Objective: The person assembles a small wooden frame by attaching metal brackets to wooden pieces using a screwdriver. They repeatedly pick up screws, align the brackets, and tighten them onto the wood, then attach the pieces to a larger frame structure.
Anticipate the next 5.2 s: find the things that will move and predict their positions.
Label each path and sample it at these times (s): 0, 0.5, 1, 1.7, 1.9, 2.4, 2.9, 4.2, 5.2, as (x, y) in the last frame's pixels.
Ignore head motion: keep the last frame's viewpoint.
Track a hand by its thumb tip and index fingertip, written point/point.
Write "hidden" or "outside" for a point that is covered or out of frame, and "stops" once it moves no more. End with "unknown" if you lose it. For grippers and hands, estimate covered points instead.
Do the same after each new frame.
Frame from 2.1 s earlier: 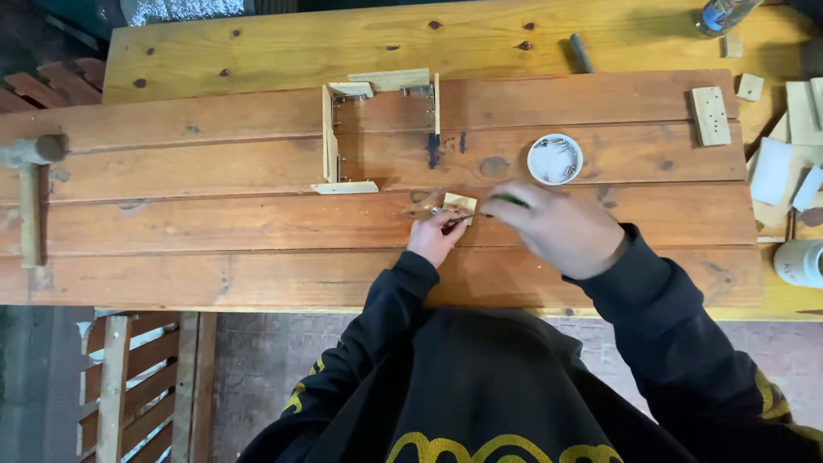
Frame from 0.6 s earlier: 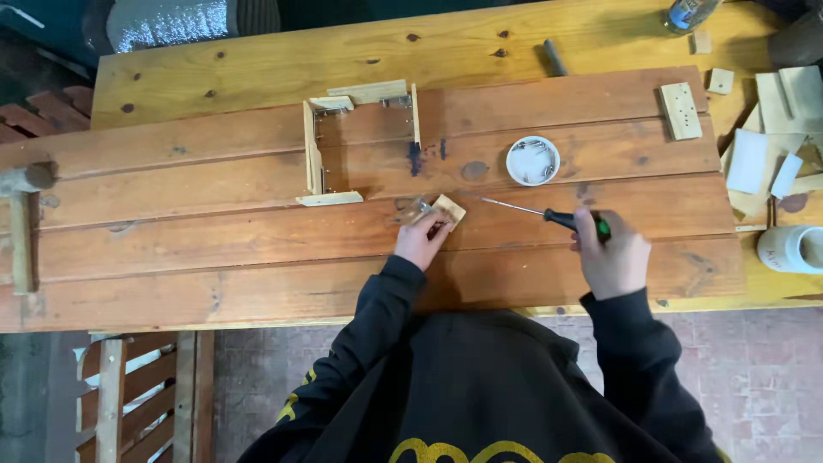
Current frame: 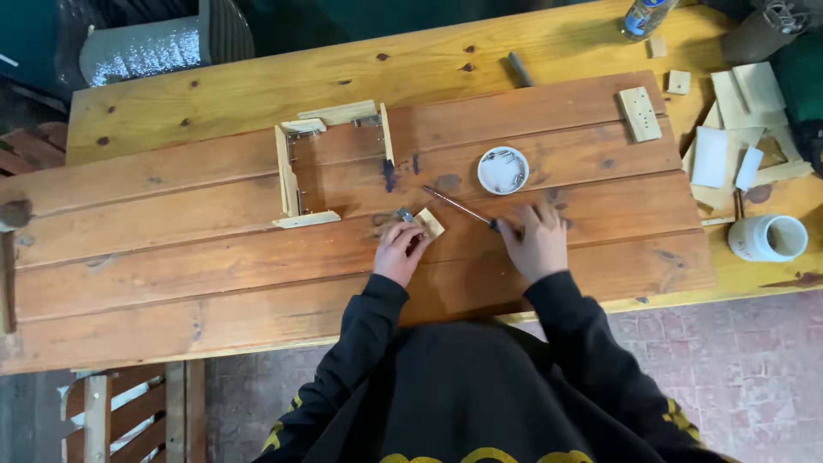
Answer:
screwdriver with black and green handle: (491, 223) (488, 224) (488, 224) (488, 224) (488, 224) (488, 224) (488, 224) (479, 205) (391, 203)
small metal screw: hidden hidden (437, 215) (420, 221) (418, 217) (420, 215) (415, 217) stops
left hand: (426, 238)/(423, 228) (431, 244)/(405, 234) (432, 250)/(409, 213) (431, 252)/(409, 211) (432, 253)/(412, 213) (432, 252)/(408, 210) (431, 253)/(410, 211) (415, 226)/(413, 220) (414, 224)/(412, 217)
right hand: (500, 222)/(513, 214) (507, 180)/(509, 180) (439, 218)/(437, 214) (425, 221)/(428, 219) (417, 221)/(418, 214) (422, 215)/(421, 212) (417, 220)/(417, 216) (489, 218)/(503, 201) (395, 203)/(382, 177)

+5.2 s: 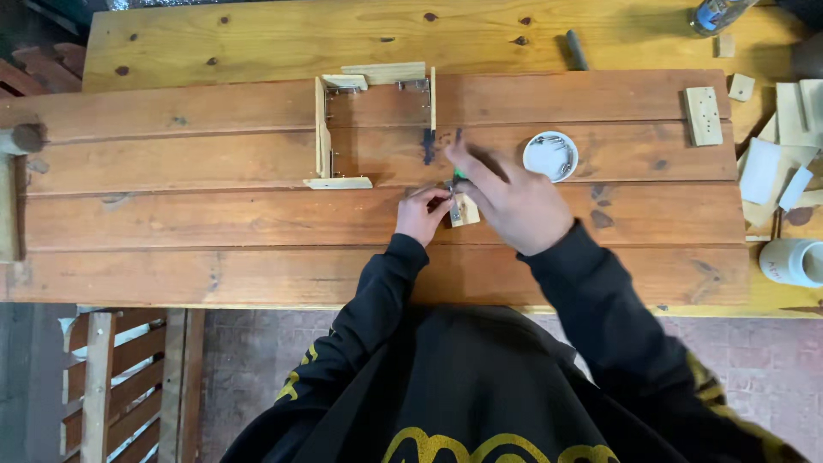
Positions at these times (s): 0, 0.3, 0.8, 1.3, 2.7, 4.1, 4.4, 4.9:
screwdriver with black and green handle: (459, 176) (468, 169) (465, 165) (459, 171) (473, 164) (463, 176) (457, 175) (466, 167)
right hand: (460, 177)/(453, 146) (467, 172)/(471, 153) (470, 178)/(468, 170) (468, 176)/(463, 164) (457, 177)/(494, 157) (451, 183)/(491, 163) (472, 178)/(458, 162) (464, 177)/(465, 153)

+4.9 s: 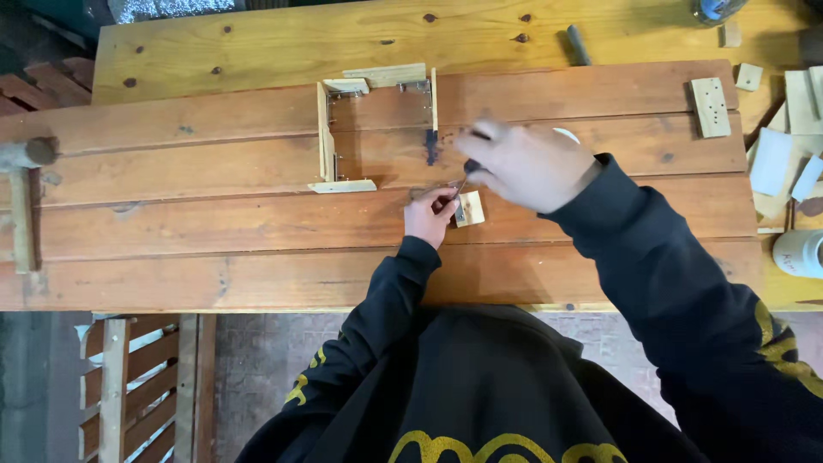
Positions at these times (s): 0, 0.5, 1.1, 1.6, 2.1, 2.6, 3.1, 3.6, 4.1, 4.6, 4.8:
screwdriver with black and green handle: (471, 167) (480, 160) (506, 163) (588, 222) stops
small wooden block with metal bracket: (469, 208) (468, 208) (471, 208) (475, 226) (472, 241) (469, 245) (470, 244) (470, 244) (470, 244) (441, 226) (434, 206)
rectangular wooden piece with drilled holes: (710, 107) (710, 107) (710, 107) (710, 107) (710, 107) (711, 100) (522, 163) (467, 199) stops
left hand: (453, 202)/(452, 192) (454, 204)/(454, 192) (456, 202)/(456, 190) (470, 212)/(469, 201) (472, 226)/(486, 206) (468, 230)/(485, 207) (449, 208)/(446, 185) (440, 224)/(434, 205) (461, 264)/(447, 232) (445, 246)/(419, 208) (443, 223)/(423, 198)
right hand: (469, 177)/(469, 153) (467, 176)/(502, 153) (514, 170)/(516, 155) (587, 235)/(610, 232) (590, 228)/(604, 216) (683, 126)/(720, 113) (527, 183)/(541, 158) (480, 214)/(487, 205) (490, 233)/(488, 217) (485, 211)/(483, 200) (477, 194)/(478, 185)

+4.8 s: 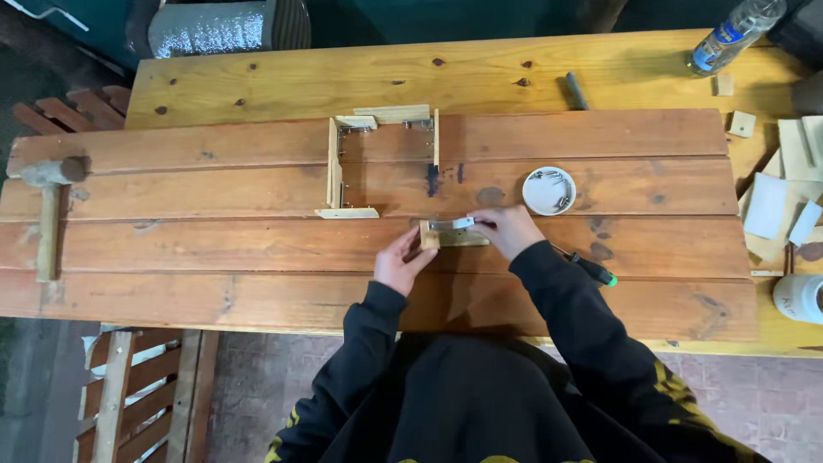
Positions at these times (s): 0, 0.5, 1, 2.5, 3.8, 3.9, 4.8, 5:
left hand: (436, 252)/(420, 227) (437, 243)/(422, 220) (436, 242)/(421, 221) (468, 251)/(452, 220) (475, 254)/(453, 227) (474, 253)/(452, 228) (457, 239)/(457, 222) (455, 227)/(457, 216)

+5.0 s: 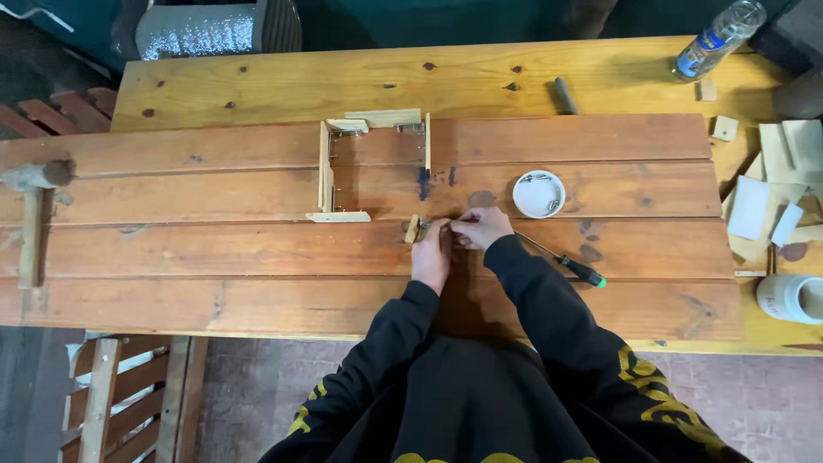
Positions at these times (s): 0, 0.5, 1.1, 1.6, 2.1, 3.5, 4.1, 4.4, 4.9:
screwdriver with black and green handle: (554, 255) (552, 255) (507, 210) (479, 208) (467, 194) (458, 204) stops
right hand: (448, 228)/(457, 226) (553, 272)/(580, 241) (489, 210)/(502, 197) (472, 209)/(480, 194) (446, 195)/(490, 189) (461, 214)/(452, 190) (453, 207)/(450, 185) (446, 195)/(484, 187) (440, 206)/(471, 195)

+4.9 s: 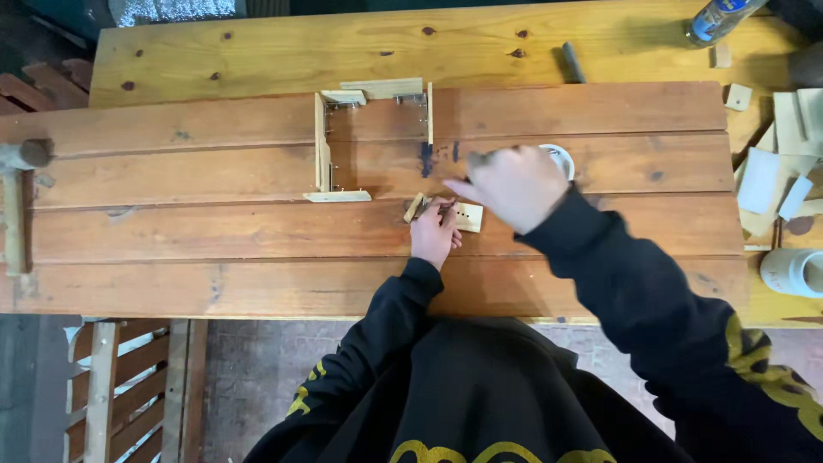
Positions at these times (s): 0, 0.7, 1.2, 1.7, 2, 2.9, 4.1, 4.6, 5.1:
screwdriver with black and green handle: (468, 181) (505, 190) (571, 245) stops
small wooden block with metal bracket: (414, 207) (414, 206) (414, 205) (418, 206) (421, 207) (423, 215) (454, 195) stops
rectangular wooden piece with drilled holes: (460, 216) (460, 217) (458, 215) (459, 215) (459, 216) (464, 234) stops
left hand: (453, 212)/(457, 206) (455, 210)/(457, 204) (459, 206)/(457, 204) (462, 213)/(452, 198) (472, 221)/(452, 199) (460, 240)/(462, 209) (462, 249)/(467, 220) (456, 247)/(467, 224) (455, 247)/(466, 227)
right hand: (450, 185)/(483, 172) (498, 160)/(535, 185) (569, 265)/(590, 252) (563, 174)/(561, 175) (566, 169)/(560, 177) (477, 217)/(478, 217) (471, 218)/(473, 215) (488, 215)/(481, 207) (474, 213)/(477, 204)

